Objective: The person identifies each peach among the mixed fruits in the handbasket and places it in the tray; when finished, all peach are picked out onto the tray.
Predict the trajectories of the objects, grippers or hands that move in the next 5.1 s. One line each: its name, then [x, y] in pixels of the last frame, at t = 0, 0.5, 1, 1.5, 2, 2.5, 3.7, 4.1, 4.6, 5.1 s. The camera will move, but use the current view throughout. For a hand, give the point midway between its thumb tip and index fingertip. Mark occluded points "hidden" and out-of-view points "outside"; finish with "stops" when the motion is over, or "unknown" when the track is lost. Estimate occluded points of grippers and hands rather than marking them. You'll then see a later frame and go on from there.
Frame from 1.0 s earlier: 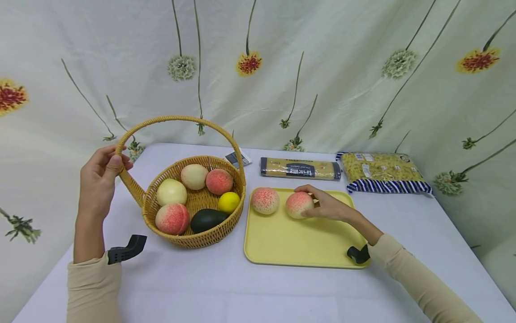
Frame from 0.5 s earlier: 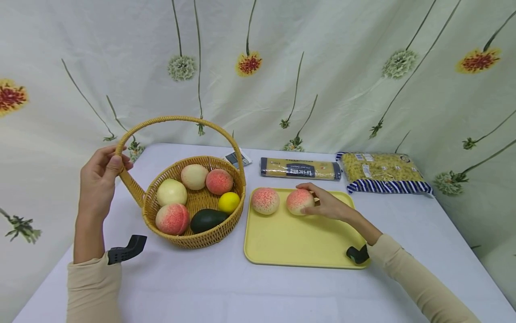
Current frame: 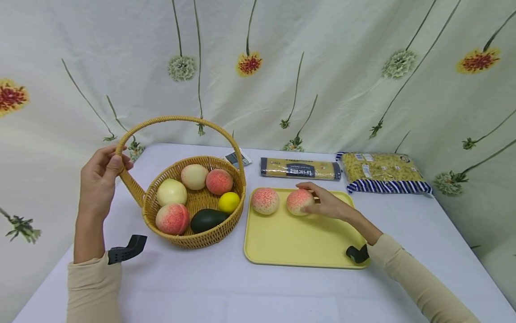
right hand: [288, 196] [287, 184] [270, 183] [245, 192] [219, 198] [190, 205] [161, 211] [160, 211] [160, 215] [163, 216]

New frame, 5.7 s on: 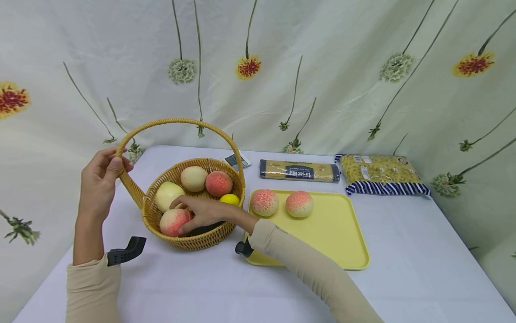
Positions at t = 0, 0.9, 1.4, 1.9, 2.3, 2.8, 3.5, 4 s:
large red and cream peach: [175, 223] [177, 223] [176, 221] [176, 214] [177, 210] [178, 206] [182, 204] [190, 200]
right hand: [167, 220] [164, 217] [164, 214] [166, 209] [166, 207] [167, 202] [170, 200] [179, 197]

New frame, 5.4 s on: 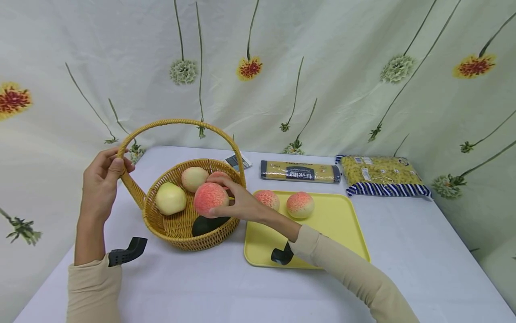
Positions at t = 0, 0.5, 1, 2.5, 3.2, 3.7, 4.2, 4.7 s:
large red and cream peach: [211, 200] [212, 201] [215, 203] [246, 201] [261, 201] [269, 203] [280, 200] [291, 196]
right hand: [198, 196] [199, 196] [203, 198] [235, 195] [249, 196] [257, 199] [267, 195] [277, 192]

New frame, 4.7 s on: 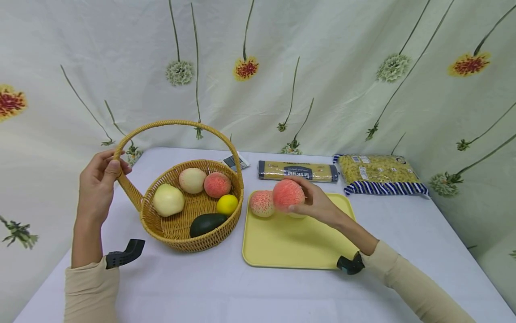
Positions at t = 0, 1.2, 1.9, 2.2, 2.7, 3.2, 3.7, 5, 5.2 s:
large red and cream peach: [289, 196] [315, 196] [325, 199] [328, 200] [331, 202] [333, 205] [333, 207] stops
right hand: [275, 192] [303, 191] [312, 193] [315, 195] [318, 197] [321, 199] [321, 201] [319, 203] [319, 204]

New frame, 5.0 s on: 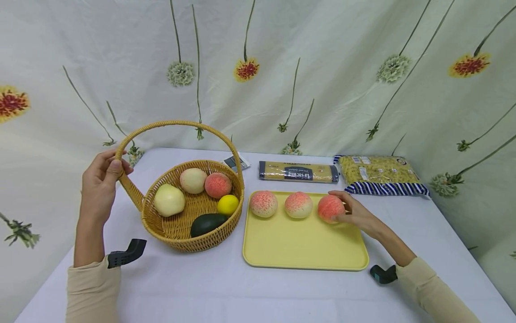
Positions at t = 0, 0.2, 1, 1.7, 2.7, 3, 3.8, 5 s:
right hand: [319, 204] [319, 204] [319, 204] [320, 191] [281, 184] [262, 187] [214, 186] [189, 170]

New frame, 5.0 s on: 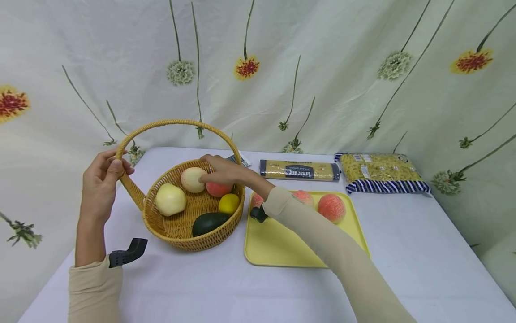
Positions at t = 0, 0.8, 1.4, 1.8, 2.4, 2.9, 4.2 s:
reddish pink peach: [218, 186] [217, 188] [213, 191] [212, 192] [210, 192] [208, 190] [211, 187]
right hand: [190, 169] [193, 177] [196, 189] [198, 192] [198, 192] [193, 188] [195, 184]

